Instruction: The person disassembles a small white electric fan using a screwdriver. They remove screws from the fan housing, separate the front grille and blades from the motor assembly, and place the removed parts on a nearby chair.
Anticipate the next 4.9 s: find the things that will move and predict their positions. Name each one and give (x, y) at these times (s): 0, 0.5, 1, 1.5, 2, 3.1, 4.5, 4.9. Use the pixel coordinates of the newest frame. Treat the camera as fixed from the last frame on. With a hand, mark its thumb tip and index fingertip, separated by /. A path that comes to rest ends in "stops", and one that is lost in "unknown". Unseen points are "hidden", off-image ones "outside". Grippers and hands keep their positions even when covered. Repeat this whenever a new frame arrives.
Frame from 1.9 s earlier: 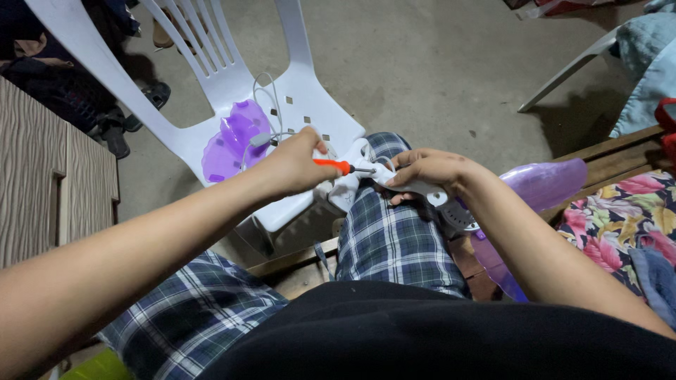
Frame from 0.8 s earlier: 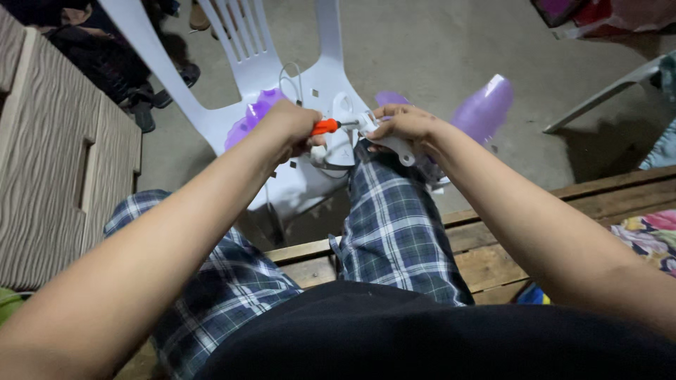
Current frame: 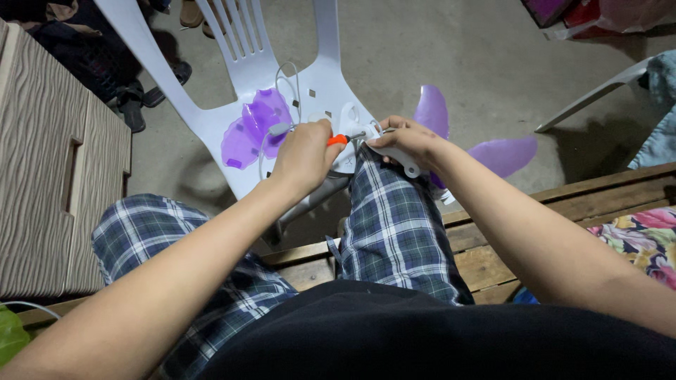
orange-handled screwdriver: (341, 140) (339, 148) (347, 134) (342, 149) (350, 138) (348, 146) (349, 150) (359, 138)
left hand: (341, 146)/(324, 143) (337, 145)/(333, 155) (343, 144)/(330, 137) (336, 143)/(334, 166) (347, 149)/(337, 134) (339, 137)/(339, 158) (342, 139)/(344, 155) (346, 143)/(348, 130)

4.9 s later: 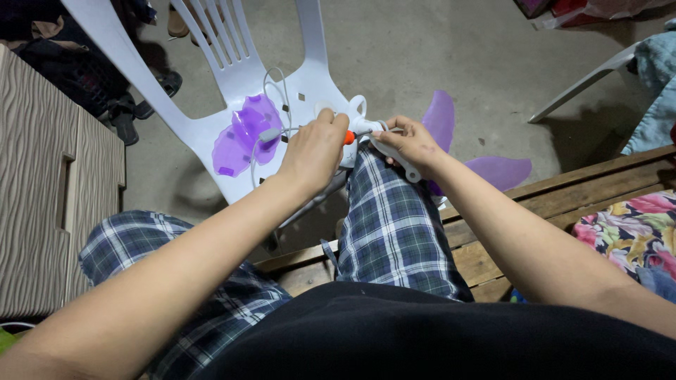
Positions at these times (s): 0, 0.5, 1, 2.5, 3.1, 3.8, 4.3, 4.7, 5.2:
orange-handled screwdriver: (349, 137) (348, 140) (348, 141) (342, 125) (341, 121) (338, 131) (334, 136) stops
white clip fan with purple blades: (384, 142) (386, 142) (388, 142) (397, 151) (398, 152) (396, 155) stops
left hand: (336, 144)/(337, 131) (333, 132)/(336, 140) (341, 146)/(331, 126) (359, 152)/(329, 145) (357, 149)/(335, 134) (351, 159)/(329, 143) (349, 162)/(330, 144) (350, 165)/(334, 147) (348, 166)/(333, 149)
right hand: (375, 136)/(377, 133) (382, 133)/(383, 133) (383, 133)/(385, 133) (400, 148)/(396, 145) (405, 137)/(392, 141) (411, 137)/(398, 140) (417, 131)/(405, 134) (424, 128)/(412, 128) (532, 182)/(530, 176)

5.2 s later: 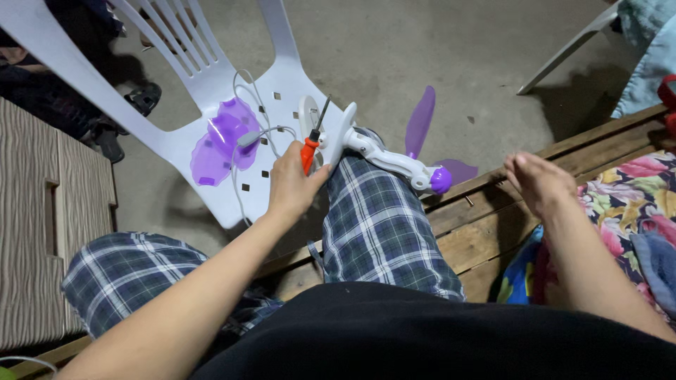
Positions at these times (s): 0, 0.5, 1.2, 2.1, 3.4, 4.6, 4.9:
orange-handled screwdriver: (312, 144) (312, 144) (307, 146) (303, 150) (308, 153) (316, 168) (330, 173)
white clip fan with purple blades: (375, 154) (376, 154) (374, 146) (362, 133) (354, 125) (380, 151) (396, 157)
small metal nut: hidden hidden hidden hidden (248, 105) (332, 61) (429, 102)
left hand: (328, 167)/(311, 151) (328, 167)/(306, 161) (331, 164)/(308, 159) (327, 154)/(308, 143) (329, 154)/(310, 149) (344, 174)/(322, 170) (356, 181)/(334, 180)
right hand: (518, 160)/(515, 155) (482, 197)/(486, 192) (464, 75)/(455, 87) (276, 101)/(273, 103) (253, 111)/(250, 102) (335, 64)/(338, 58) (431, 107)/(437, 101)

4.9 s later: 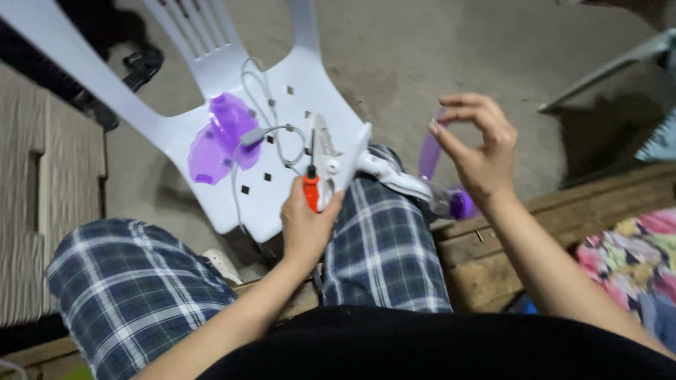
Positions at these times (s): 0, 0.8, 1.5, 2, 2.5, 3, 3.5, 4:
orange-handled screwdriver: (312, 179) (314, 177) (328, 161) (328, 156) (330, 157) (352, 174) (378, 189) (380, 187)
white clip fan with purple blades: (388, 173) (388, 169) (406, 158) (409, 154) stops
small metal nut: (434, 121) (512, 218) (501, 224) (513, 217) hidden hidden hidden hidden
left hand: (339, 192)/(316, 187) (343, 190)/(317, 187) (356, 175)/(331, 170) (357, 171)/(331, 166) (361, 175)/(332, 167) (360, 188)/(338, 178) (377, 203)/(363, 185) (376, 199)/(367, 181)
right hand: (435, 128)/(443, 122) (514, 222)/(521, 219) (503, 227)/(513, 227) (508, 224)/(519, 222) (452, 159)/(463, 137) (417, 160)/(416, 120) (416, 157)/(420, 124) (416, 157)/(425, 125)

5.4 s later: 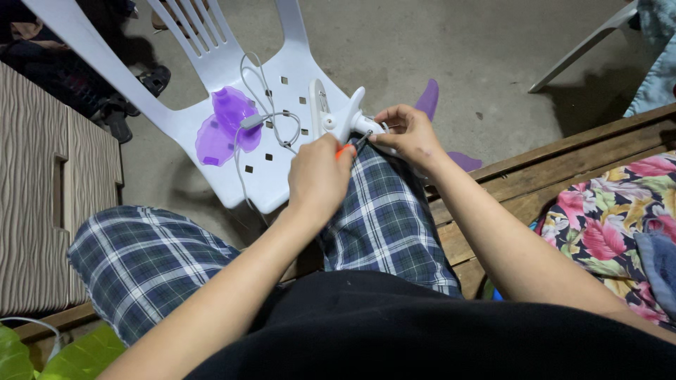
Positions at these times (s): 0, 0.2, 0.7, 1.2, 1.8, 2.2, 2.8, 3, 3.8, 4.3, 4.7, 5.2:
left hand: (349, 151)/(338, 157) (344, 154)/(355, 162) (335, 159)/(331, 139) (334, 149)/(345, 166) (333, 159)/(333, 141) (335, 157)/(345, 168) (333, 165)/(334, 145) (342, 156)/(332, 146) (346, 177)/(364, 177) (339, 161)/(329, 144) (335, 156)/(342, 164) (352, 168)/(334, 158)
right hand: (373, 140)/(378, 120) (370, 141)/(374, 120) (371, 139)/(379, 120) (371, 139)/(381, 120) (370, 139)/(381, 120) (372, 139)/(380, 123) (369, 141)/(378, 126) (371, 141)/(378, 128) (372, 141)/(374, 131) (373, 139)/(373, 128) (375, 140)/(388, 125) (383, 140)/(385, 133)

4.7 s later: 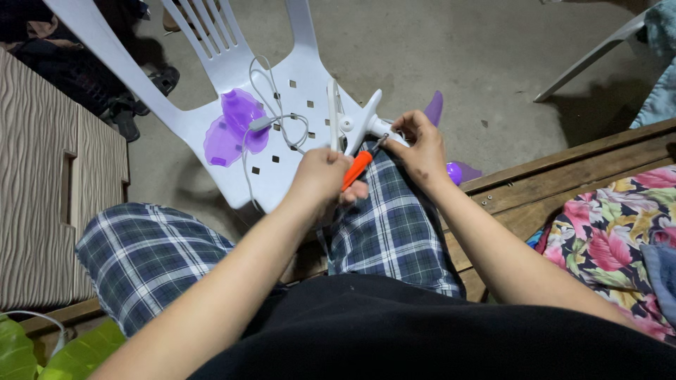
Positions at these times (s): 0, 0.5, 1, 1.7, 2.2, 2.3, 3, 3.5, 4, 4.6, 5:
orange-handled screwdriver: (362, 161) (365, 158) (375, 155) (366, 161) (364, 153) (365, 156) (352, 163) (359, 129) (376, 127) (366, 125) (369, 123)
left hand: (344, 157)/(350, 165) (360, 169)/(342, 159) (372, 166)/(355, 161) (357, 162)/(372, 173) (364, 165)/(345, 163) (364, 160)/(349, 171) (346, 159)/(362, 177) (372, 143)/(364, 159) (389, 140)/(374, 150) (382, 136)/(383, 141) (377, 136)/(367, 138)
right hand: (384, 142)/(397, 128) (391, 143)/(394, 135) (394, 140)/(404, 126) (390, 139)/(393, 131) (390, 138)/(387, 127) (389, 139)/(387, 128) (387, 142)/(390, 134) (387, 142)/(382, 136) (390, 139)/(395, 117) (385, 139)/(390, 115) (385, 134)/(392, 109)

